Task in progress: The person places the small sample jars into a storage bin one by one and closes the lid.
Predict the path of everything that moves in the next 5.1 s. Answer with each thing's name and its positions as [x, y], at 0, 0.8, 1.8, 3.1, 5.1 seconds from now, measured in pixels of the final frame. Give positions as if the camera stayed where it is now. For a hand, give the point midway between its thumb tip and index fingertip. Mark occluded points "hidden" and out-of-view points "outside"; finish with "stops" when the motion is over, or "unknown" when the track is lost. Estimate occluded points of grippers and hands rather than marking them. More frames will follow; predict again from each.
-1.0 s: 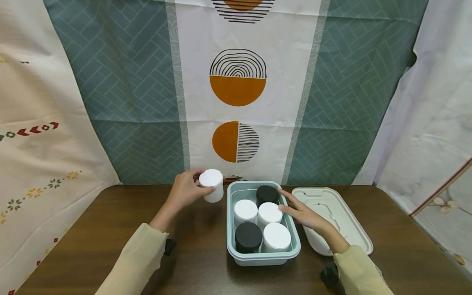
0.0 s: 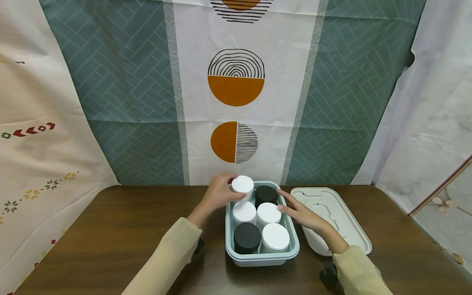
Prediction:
white plastic bin lid: [330, 219] [330, 219] [330, 219] [330, 219] [340, 221]
left hand: [240, 187] [241, 194] [238, 192] [312, 207] [322, 232]
right hand: [276, 199] [276, 199] [279, 197] [331, 199] [368, 221]

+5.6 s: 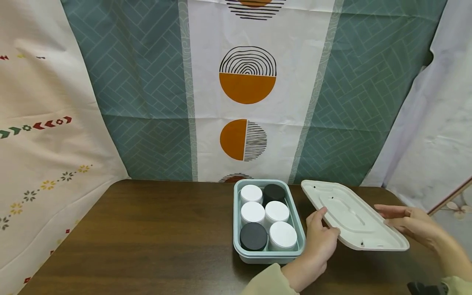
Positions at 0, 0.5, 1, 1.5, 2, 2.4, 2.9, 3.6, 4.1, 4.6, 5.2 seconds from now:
white plastic bin lid: [351, 215] [329, 205] [305, 192] [278, 186] [264, 182] [267, 163] [267, 181] [267, 191] [267, 199] [267, 206] [268, 210]
left hand: [333, 220] [301, 208] [272, 192] [244, 188] [228, 186] [228, 174] [226, 173] [232, 182] [236, 193] [238, 200] [239, 205]
right hand: [378, 214] [357, 209] [331, 197] [307, 188] [294, 181] [297, 178] [302, 179] [299, 180] [292, 190] [290, 198] [289, 202]

